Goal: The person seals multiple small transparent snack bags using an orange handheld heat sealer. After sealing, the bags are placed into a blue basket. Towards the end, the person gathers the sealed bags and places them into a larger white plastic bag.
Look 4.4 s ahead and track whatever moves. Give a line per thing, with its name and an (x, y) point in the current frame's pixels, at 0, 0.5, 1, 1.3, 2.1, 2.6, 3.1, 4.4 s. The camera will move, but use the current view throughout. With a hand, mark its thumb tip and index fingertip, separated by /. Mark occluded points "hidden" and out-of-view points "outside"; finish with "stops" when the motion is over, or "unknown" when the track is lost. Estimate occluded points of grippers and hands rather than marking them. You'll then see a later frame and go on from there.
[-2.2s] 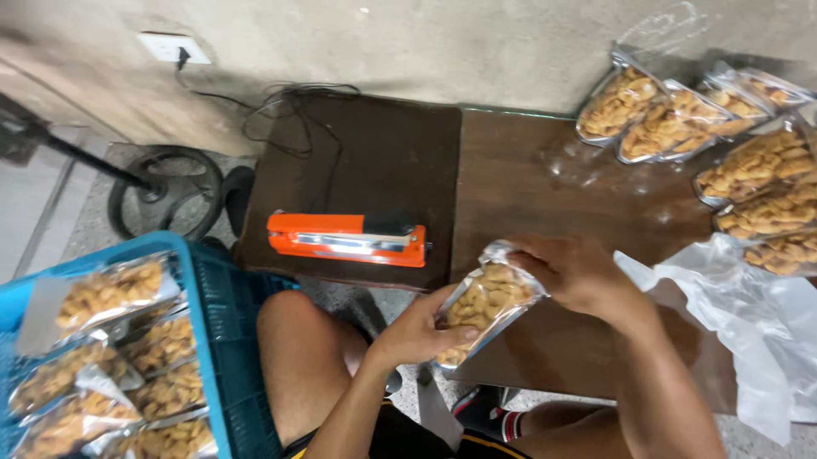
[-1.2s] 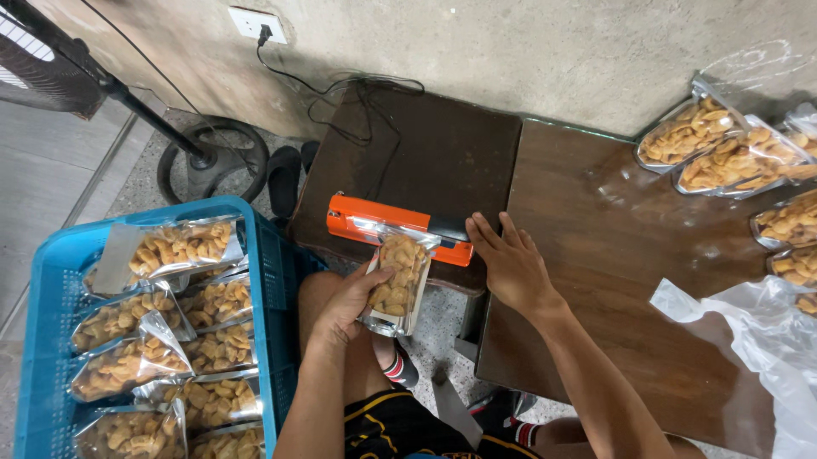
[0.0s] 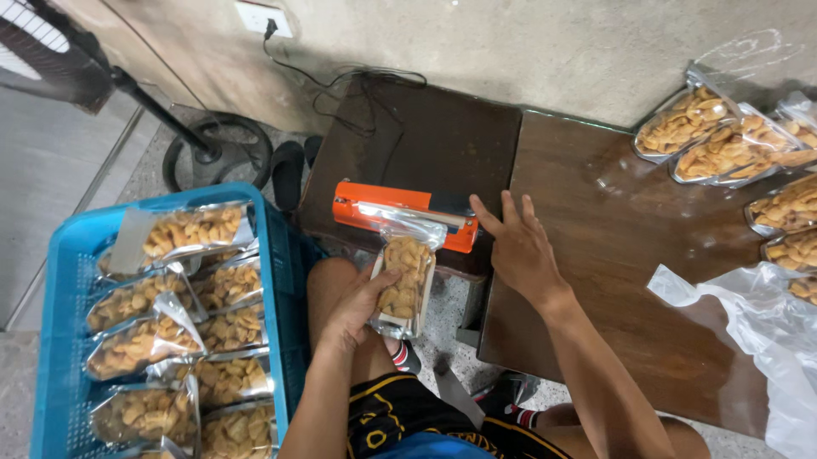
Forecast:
clear snack pouch: (405, 278) (400, 328) (216, 290) (187, 300) hidden hidden hidden (197, 287)
clear snack pouch: (793, 251) (793, 251) (793, 251) (793, 251) (793, 251) outside (787, 270) (411, 261)
left hand: (396, 272)/(401, 261) (394, 333)/(392, 297) (240, 297)/(227, 291) (206, 292)/(178, 304) (322, 260)/(304, 263) (661, 229)/(659, 217) (671, 299)/(666, 221) (407, 257)/(417, 256)
right hand: (502, 242)/(475, 200) (437, 254)/(435, 245) (414, 242)/(403, 230) (350, 296)/(335, 279) (734, 222)/(763, 202) outside (814, 268)/(809, 262) (503, 246)/(477, 203)

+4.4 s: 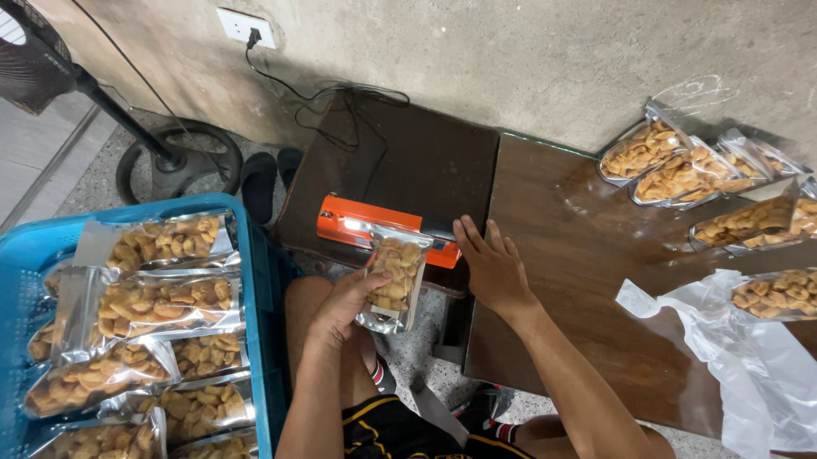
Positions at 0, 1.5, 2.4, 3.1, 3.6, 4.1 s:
clear snack pouch: (393, 278) (398, 293) (160, 347) hidden hidden (189, 360)
clear snack pouch: (679, 177) (679, 177) (679, 177) (679, 177) (683, 168) (623, 257)
left hand: (388, 273)/(397, 273) (394, 302)/(394, 300) (124, 375)/(44, 416) (461, 287)/(462, 279) (595, 238)/(595, 226) (575, 290)/(563, 239)
right hand: (482, 265)/(458, 222) (483, 261)/(476, 212) (227, 342)/(185, 308) (503, 255)/(497, 235) (707, 163)/(730, 138) (672, 245)/(670, 239)

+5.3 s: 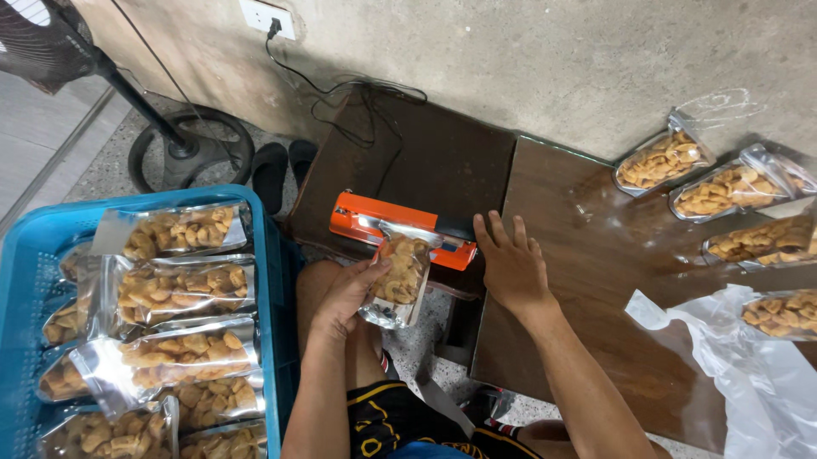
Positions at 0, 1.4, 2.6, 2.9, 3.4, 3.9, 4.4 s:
clear snack pouch: (398, 274) (401, 281) (401, 278) (402, 274) (407, 288) (387, 248) (196, 376)
left hand: (387, 262)/(395, 266) (395, 275)/(396, 277) (393, 265)/(395, 267) (394, 264)/(396, 266) (397, 288)/(395, 282) (377, 289)/(373, 266) (66, 401)/outside
right hand: (498, 262)/(480, 217) (498, 256)/(475, 211) (491, 268)/(472, 224) (495, 270)/(472, 221) (502, 261)/(498, 207) (397, 312)/(398, 246) (236, 419)/(204, 347)

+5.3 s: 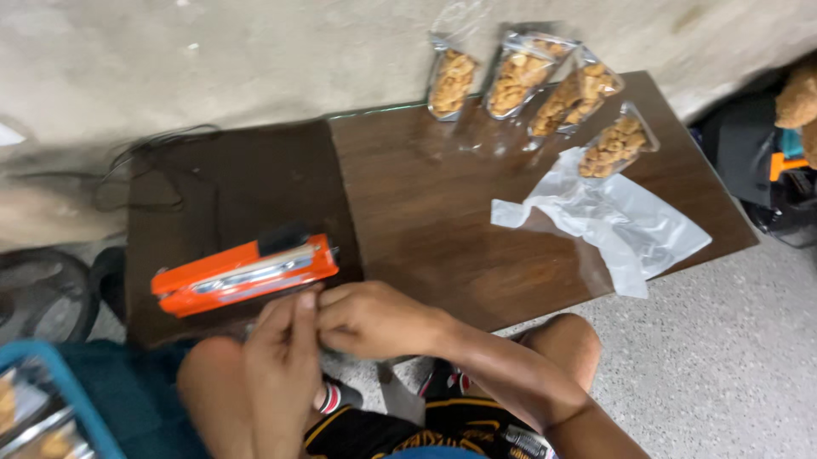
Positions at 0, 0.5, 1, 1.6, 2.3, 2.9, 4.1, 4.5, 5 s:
clear snack pouch: (615, 145) (587, 150) (474, 214) (302, 312) (260, 311) (262, 313) (268, 313) (265, 325) outside
orange heat sealer: (245, 274) (245, 274) (245, 274) (245, 274) (241, 271) (246, 272) (243, 271) (238, 266) (226, 271)
left hand: (309, 306)/(313, 297) (470, 248)/(463, 257) (459, 253)/(433, 220) (301, 330)/(303, 306) (241, 312)/(255, 286) (238, 312)/(258, 293) (249, 322)/(270, 308) (249, 353)/(260, 324) outside
right hand: (325, 339)/(324, 334) (602, 138)/(636, 114) unknown

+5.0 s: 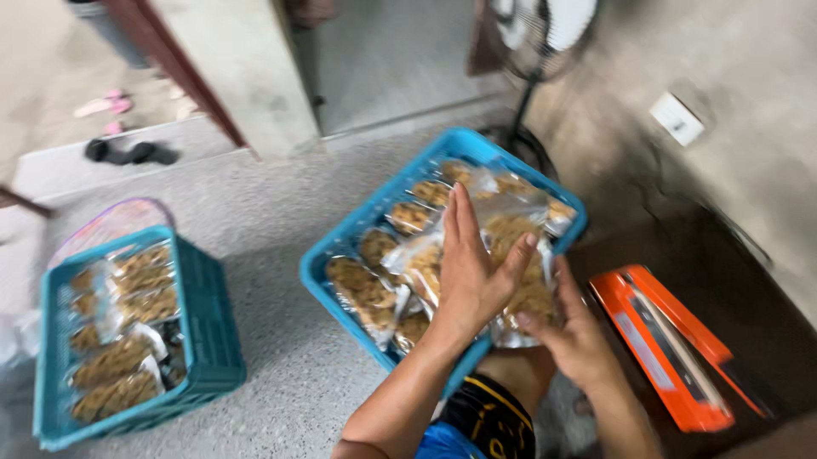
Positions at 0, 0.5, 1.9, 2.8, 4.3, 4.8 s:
clear snack pouch: (517, 265) (381, 305) stops
clear snack pouch: outside outside outside outside (598, 369) (594, 369)
left hand: (532, 243)/(467, 192) (491, 257)/(467, 217) outside outside (629, 356)/(628, 358) (629, 358)/(627, 356)
right hand: (522, 316)/(553, 260) (429, 345)/(433, 323) outside outside (722, 455)/(737, 407) outside/(723, 405)

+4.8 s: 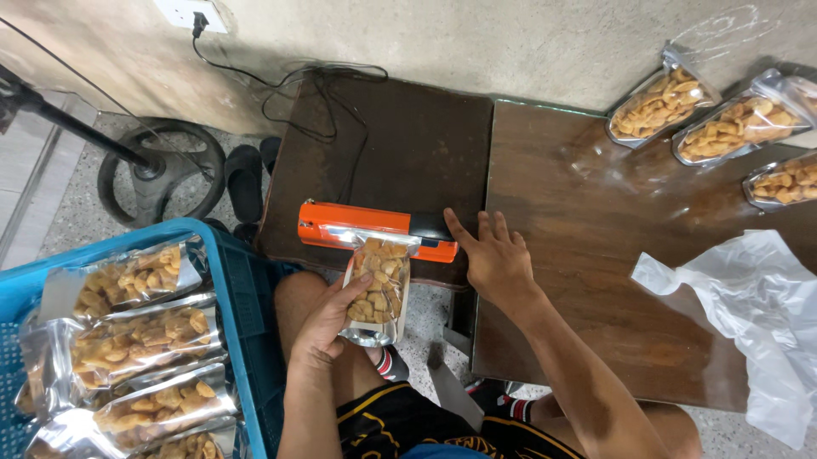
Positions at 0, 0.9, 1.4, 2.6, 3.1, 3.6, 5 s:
clear snack pouch: (377, 287) (395, 324) (323, 348) hidden hidden hidden hidden
clear snack pouch: (659, 105) (659, 105) (659, 105) (659, 105) (662, 92) (651, 156) (402, 280)
left hand: (367, 275)/(376, 258) (386, 311)/(394, 292) (298, 375)/(312, 309) (294, 250)/(288, 240) (533, 215)/(528, 223) (541, 236)/(531, 217) (394, 278)/(397, 263)
right hand: (479, 252)/(450, 210) (488, 247)/(480, 192) (389, 262)/(383, 265) (317, 269)/(294, 242) (659, 91)/(706, 53) (695, 142)/(690, 132) (487, 253)/(464, 209)

